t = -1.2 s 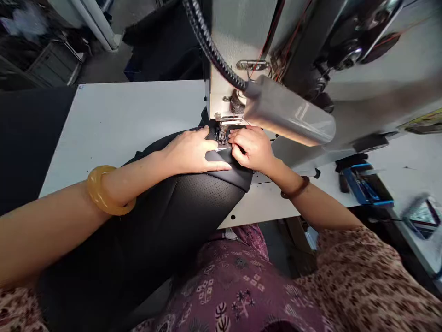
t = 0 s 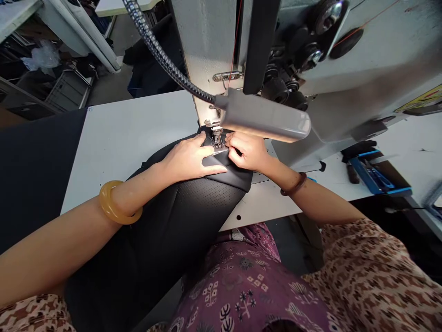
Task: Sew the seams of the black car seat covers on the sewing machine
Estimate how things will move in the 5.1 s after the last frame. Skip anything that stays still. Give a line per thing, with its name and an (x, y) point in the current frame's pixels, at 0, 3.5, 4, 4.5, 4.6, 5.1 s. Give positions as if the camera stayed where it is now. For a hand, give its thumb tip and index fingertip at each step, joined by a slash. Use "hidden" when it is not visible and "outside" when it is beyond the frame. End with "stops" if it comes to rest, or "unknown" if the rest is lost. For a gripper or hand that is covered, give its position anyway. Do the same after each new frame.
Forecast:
black leather car seat cover: (173, 221) (206, 171) (206, 175) (211, 177) (210, 178) (210, 170)
right hand: (230, 148)/(228, 151) (208, 184)/(226, 185) (212, 171)/(224, 166) (220, 175)/(233, 172) (217, 175)/(229, 171) (226, 161)/(236, 157)

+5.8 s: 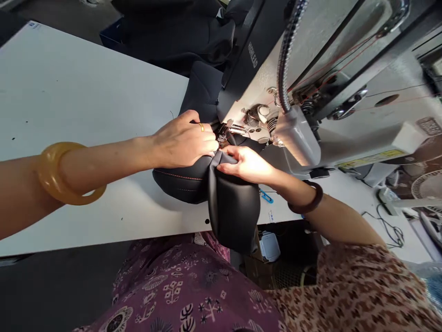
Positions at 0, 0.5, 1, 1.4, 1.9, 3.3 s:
left hand: (212, 145)/(201, 150) (196, 171)/(210, 160) (196, 160)/(213, 153) (197, 161)/(214, 153) (196, 160)/(213, 150) (196, 158)/(212, 150)
right hand: (215, 168)/(220, 165) (215, 166)/(225, 169) (216, 160)/(224, 167) (231, 153)/(224, 153) (230, 146)/(226, 148) (225, 140)/(221, 139)

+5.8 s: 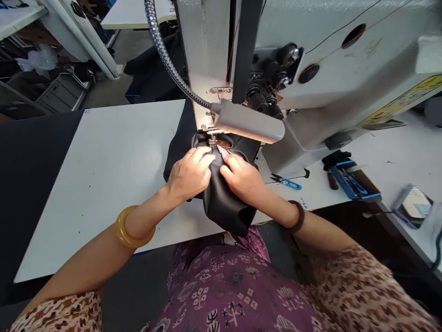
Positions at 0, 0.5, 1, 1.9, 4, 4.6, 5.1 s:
blue thread snips: (287, 182) (283, 181) (282, 179) (266, 148) (250, 145) (284, 192) (284, 192)
left hand: (205, 165)/(214, 157) (233, 150)/(231, 155) (242, 148)/(240, 147) (229, 156)/(228, 150) (223, 174)/(234, 168) (197, 180)/(205, 170) (214, 189)/(215, 173)
right hand: (222, 169)/(222, 171) (284, 184)/(284, 178) (286, 182)/(283, 182) (260, 153)/(269, 150) (251, 149)/(262, 146) (268, 169)/(265, 164) (255, 142)/(251, 140)

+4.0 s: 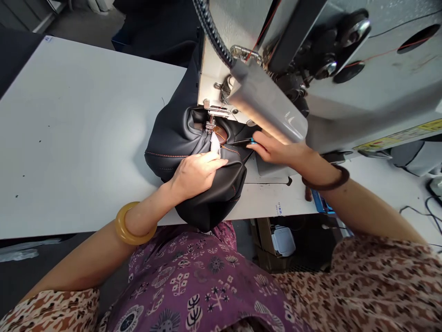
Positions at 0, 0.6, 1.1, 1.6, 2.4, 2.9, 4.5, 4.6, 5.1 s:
black leather car seat cover: (197, 161) (200, 164) (206, 160) (197, 157) (197, 157) (199, 161) (205, 157) (204, 156) (198, 161)
blue thread snips: (249, 141) (266, 195) stops
left hand: (213, 165)/(226, 161) (182, 165)/(193, 156) (198, 179)/(203, 161) (193, 169)/(194, 154) (185, 142)/(197, 152) (176, 149)/(202, 153) (193, 175)/(205, 181) (181, 176)/(193, 185) (178, 168)/(175, 164)
right hand: (248, 145)/(260, 145) (260, 171)/(257, 164) (254, 139)/(250, 135) (213, 166)/(209, 166) (224, 169)/(212, 166) (229, 159)/(218, 158) (250, 174)/(257, 180) (261, 171)/(264, 177) (231, 167)/(215, 168)

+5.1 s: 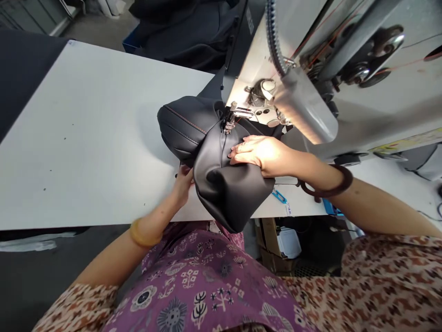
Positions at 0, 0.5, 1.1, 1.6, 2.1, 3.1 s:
black leather car seat cover: (215, 159) (207, 150) (217, 160) (219, 153) stops
left hand: (195, 165)/(192, 161) (171, 121)/(162, 121) (196, 157)/(217, 159) (197, 145)/(216, 143) (209, 153)/(220, 152) (210, 160)/(223, 157)

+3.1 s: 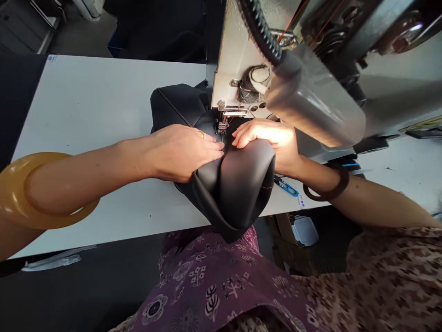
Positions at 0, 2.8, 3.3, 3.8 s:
left hand: (207, 167)/(221, 161) (200, 170)/(214, 166) (203, 164)/(216, 161) unknown
right hand: (239, 147)/(241, 157) (248, 204)/(229, 190) (258, 181)/(241, 173) (254, 160)/(237, 154)

